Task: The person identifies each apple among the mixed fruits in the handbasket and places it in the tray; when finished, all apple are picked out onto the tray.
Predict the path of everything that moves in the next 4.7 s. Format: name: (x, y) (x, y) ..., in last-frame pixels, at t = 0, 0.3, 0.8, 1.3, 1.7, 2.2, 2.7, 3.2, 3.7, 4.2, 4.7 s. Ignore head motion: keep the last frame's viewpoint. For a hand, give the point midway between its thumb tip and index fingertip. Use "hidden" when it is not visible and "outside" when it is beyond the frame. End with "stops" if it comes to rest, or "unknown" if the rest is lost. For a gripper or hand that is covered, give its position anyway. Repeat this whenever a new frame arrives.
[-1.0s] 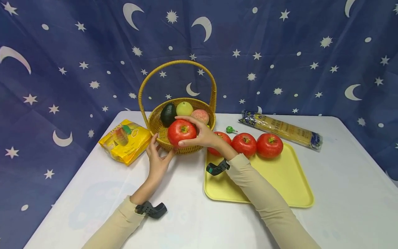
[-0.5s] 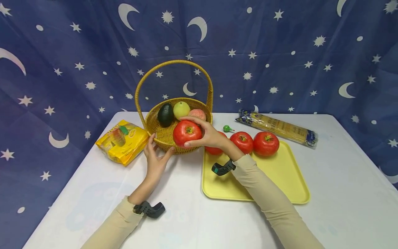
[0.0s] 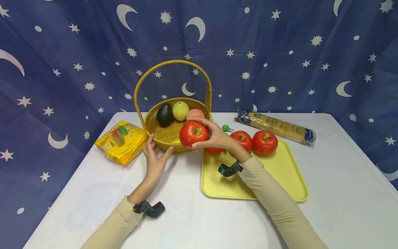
red apple: (194, 134) (199, 134) (209, 138) (215, 144) (219, 150) (220, 161) (219, 165) stops
right hand: (189, 132) (194, 131) (204, 135) (211, 141) (214, 148) (214, 160) (213, 165) (212, 164) (218, 162) (228, 160) (246, 151)

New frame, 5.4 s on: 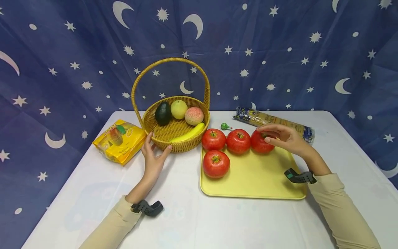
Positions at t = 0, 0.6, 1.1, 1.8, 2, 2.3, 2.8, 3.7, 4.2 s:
red apple: (263, 141) (263, 141) (264, 142) (268, 143) (269, 144) (267, 146) (265, 147) (259, 157) (255, 162)
right hand: (263, 135) (262, 136) (260, 140) (265, 141) (266, 143) (267, 144) (265, 145) (258, 155) (254, 161)

